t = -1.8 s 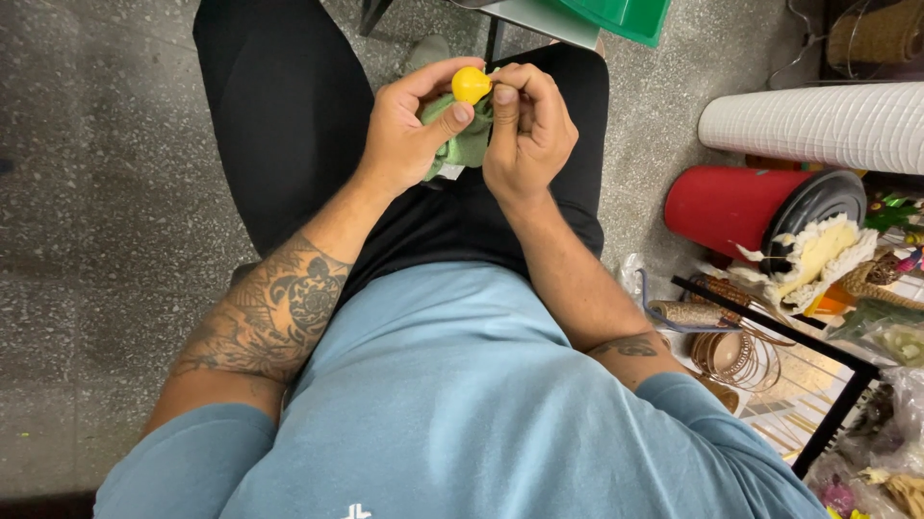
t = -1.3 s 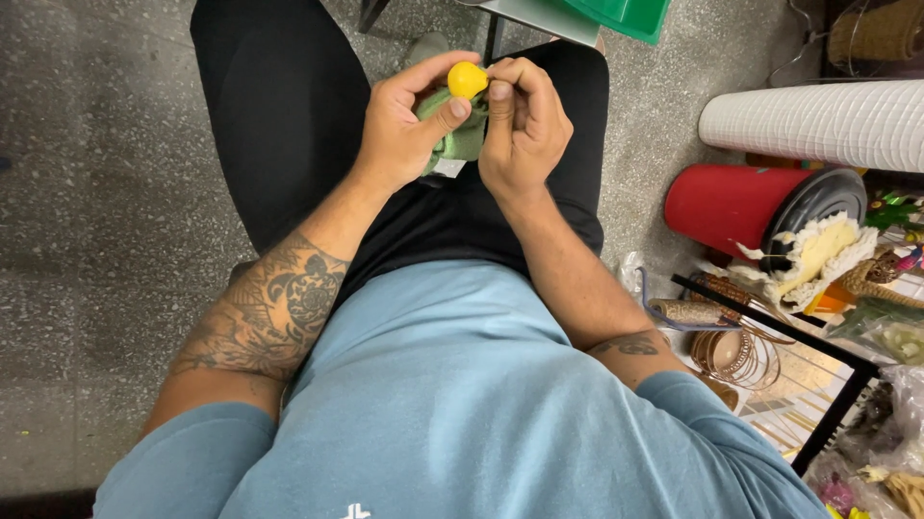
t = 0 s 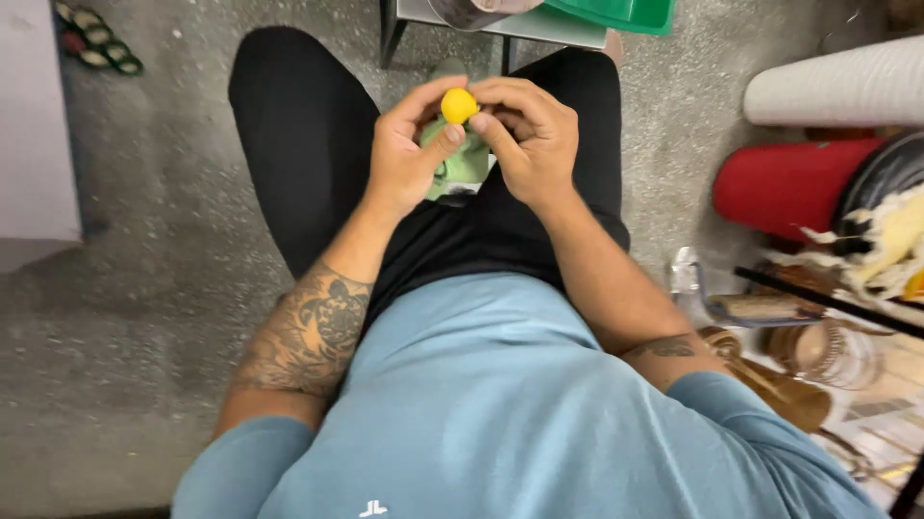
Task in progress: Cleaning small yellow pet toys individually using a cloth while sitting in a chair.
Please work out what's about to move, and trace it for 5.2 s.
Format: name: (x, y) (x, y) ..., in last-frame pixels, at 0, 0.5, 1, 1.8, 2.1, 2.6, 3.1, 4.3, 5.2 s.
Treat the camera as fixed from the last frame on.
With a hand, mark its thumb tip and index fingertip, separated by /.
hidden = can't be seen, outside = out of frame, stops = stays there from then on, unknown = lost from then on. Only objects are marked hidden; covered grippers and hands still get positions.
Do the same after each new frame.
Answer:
small yellow toy: (458, 105) (464, 118) (468, 121) (456, 118) (442, 91) (478, 103) (507, 142) (557, 138) (568, 124)
light green cloth: (459, 161) (462, 164) (474, 175) (476, 182) (462, 167) (486, 64) (485, 117) (541, 170) (556, 148)
left hand: (466, 126)/(463, 82) (474, 138)/(472, 94) (473, 137)/(479, 101) (459, 134)/(462, 93) (439, 100)/(457, 72) (482, 126)/(466, 87) (498, 147)/(495, 126) (577, 152)/(591, 130) (577, 151)/(580, 113)
right hand: (473, 114)/(475, 96) (476, 125)/(479, 106) (480, 131)/(480, 111) (481, 148)/(490, 91) (463, 145)/(464, 112) (499, 73)/(497, 44) (503, 104)/(480, 89) (564, 115)/(541, 119) (578, 120)/(551, 107)

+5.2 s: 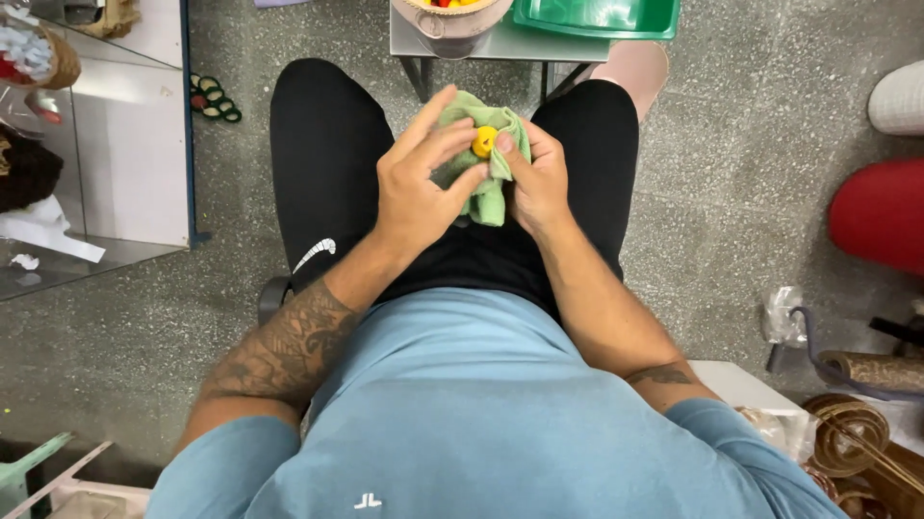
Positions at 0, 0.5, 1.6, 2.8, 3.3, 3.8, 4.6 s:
small yellow toy: (485, 140) (480, 148) (470, 136) (534, 153) (543, 153) (548, 169) (511, 71)
light green cloth: (488, 164) (493, 174) (480, 165) (529, 178) (533, 195) (533, 207) (498, 169)
left hand: (488, 165)/(476, 127) (493, 159)/(487, 122) (467, 143)/(470, 118) (533, 156)/(548, 139) (548, 173)/(553, 121) (562, 181)/(568, 158) (515, 39)/(524, 40)
right hand: (499, 136)/(485, 125) (504, 117)/(493, 126) (487, 109)/(480, 125) (556, 119)/(543, 135) (571, 126)/(553, 141) (568, 132)/(551, 150) (519, 132)/(519, 124)

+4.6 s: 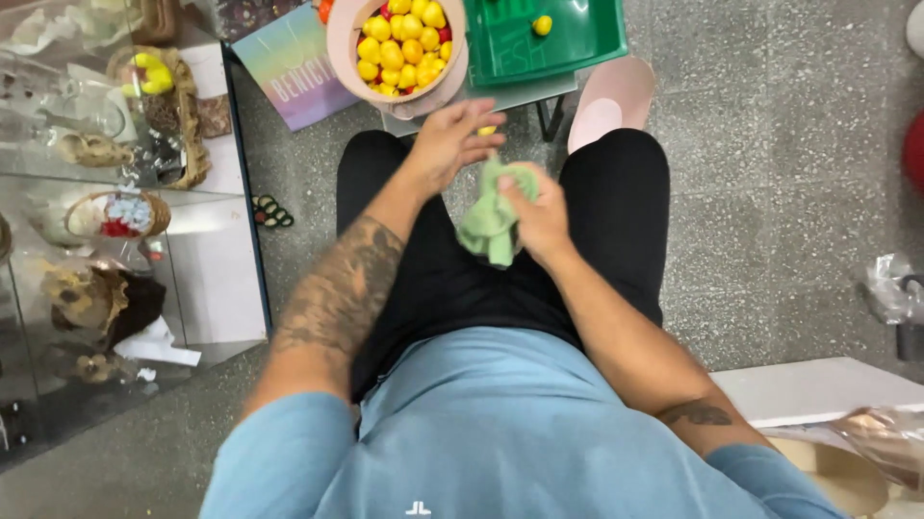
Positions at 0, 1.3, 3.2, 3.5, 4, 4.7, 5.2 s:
small yellow toy: (487, 131) hidden hidden hidden hidden hidden (707, 195)
light green cloth: (494, 216) (465, 224) (712, 249) (713, 249) (711, 230) (702, 206) (667, 231)
left hand: (480, 107)/(493, 104) (454, 186)/(461, 176) (657, 82)/(655, 79) (643, 75)/(643, 74) unknown
right hand: (502, 180)/(503, 173) (463, 232)/(465, 222) (713, 243)/(710, 245) (713, 243)/(705, 248) (711, 226)/(704, 230) (727, 186)/(723, 183) (700, 211)/(701, 183)

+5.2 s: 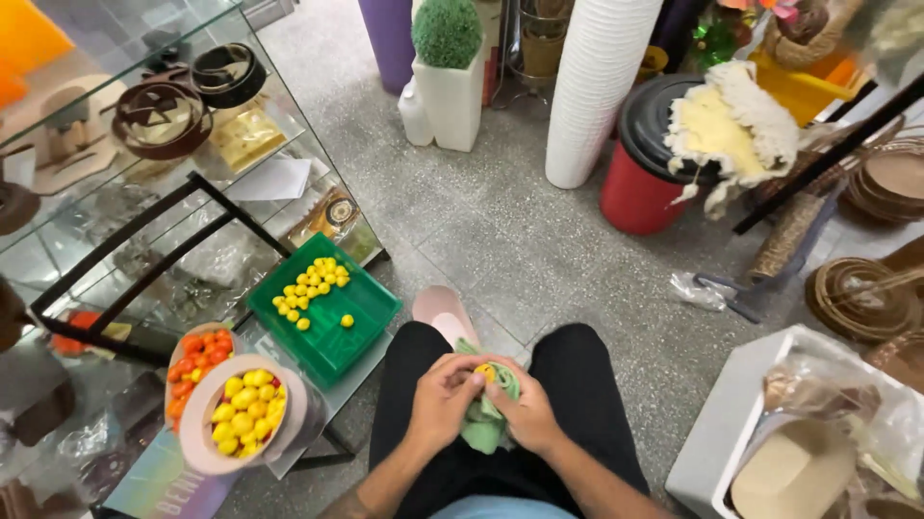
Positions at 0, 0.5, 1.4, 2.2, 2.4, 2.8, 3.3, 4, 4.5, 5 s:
small yellow toy: (485, 372) (459, 438) (408, 490) outside outside outside outside outside outside outside
light green cloth: (487, 408) (480, 461) (436, 500) outside outside outside outside outside outside outside
left hand: (481, 377)/(487, 364) (456, 449)/(458, 427) (416, 506)/(392, 481) outside outside outside outside outside outside outside
right hand: (489, 384)/(481, 364) (466, 446)/(461, 426) (421, 487)/(404, 462) outside outside outside outside outside outside outside

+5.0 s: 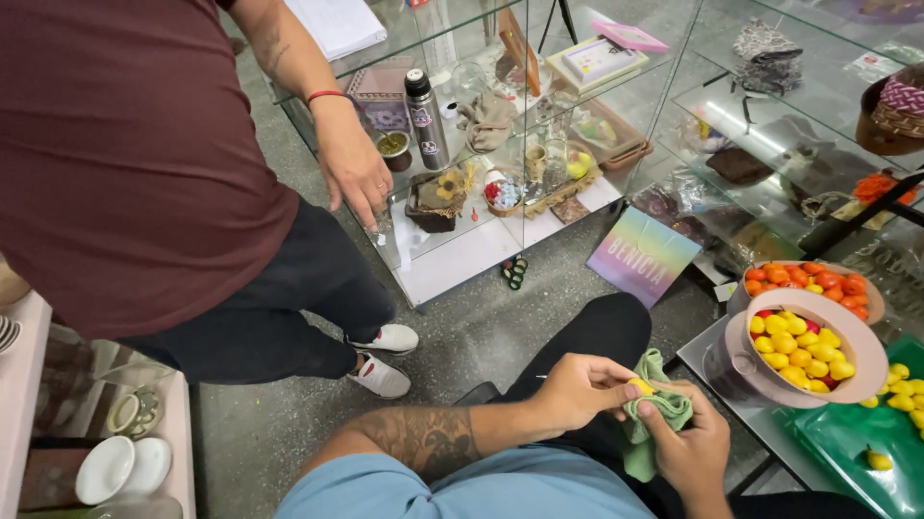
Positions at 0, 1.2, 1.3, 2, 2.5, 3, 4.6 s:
light green cloth: (653, 417) outside outside outside outside outside (647, 508)
black office chair: (497, 396) (497, 396) (497, 396) (589, 518) (594, 501) (588, 491) (426, 441)
left hand: (640, 388)/(642, 384) (560, 362)/(552, 343) (509, 386)/(493, 374) (455, 404)/(435, 411) (479, 402)/(455, 415) (474, 398)/(456, 415) unknown
right hand: (642, 402)/(653, 388) outside outside outside outside outside outside/(665, 504)

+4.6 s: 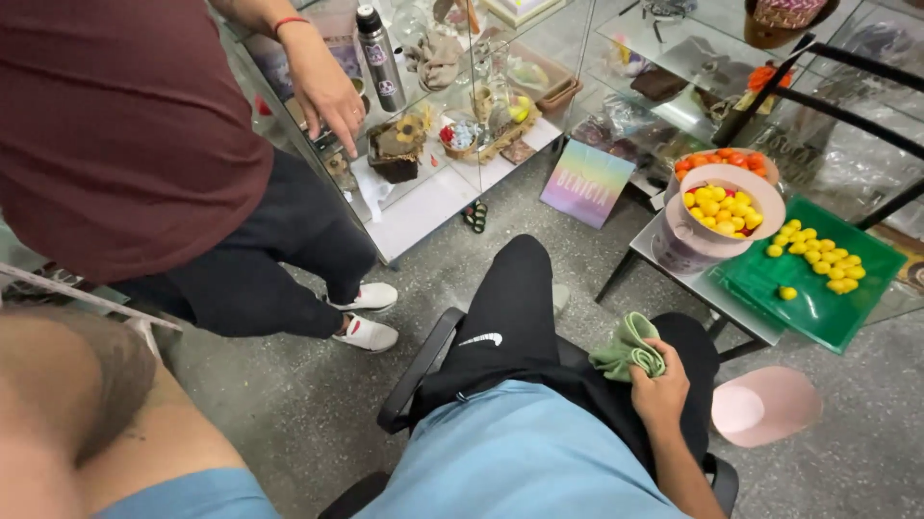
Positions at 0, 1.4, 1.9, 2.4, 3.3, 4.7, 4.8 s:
light green cloth: (631, 350) (645, 369) (644, 378) (616, 380) (659, 332) (632, 293) (621, 314)
small yellow toy: (787, 293) (787, 293) (787, 293) (787, 293) (787, 293) (618, 346) (624, 356)
right hand: (637, 368)/(644, 344) (654, 389)/(655, 366) (650, 398)/(660, 376) (612, 402)/(639, 374) (648, 329)/(658, 315) (594, 336)/(607, 326) (596, 338)/(608, 340)

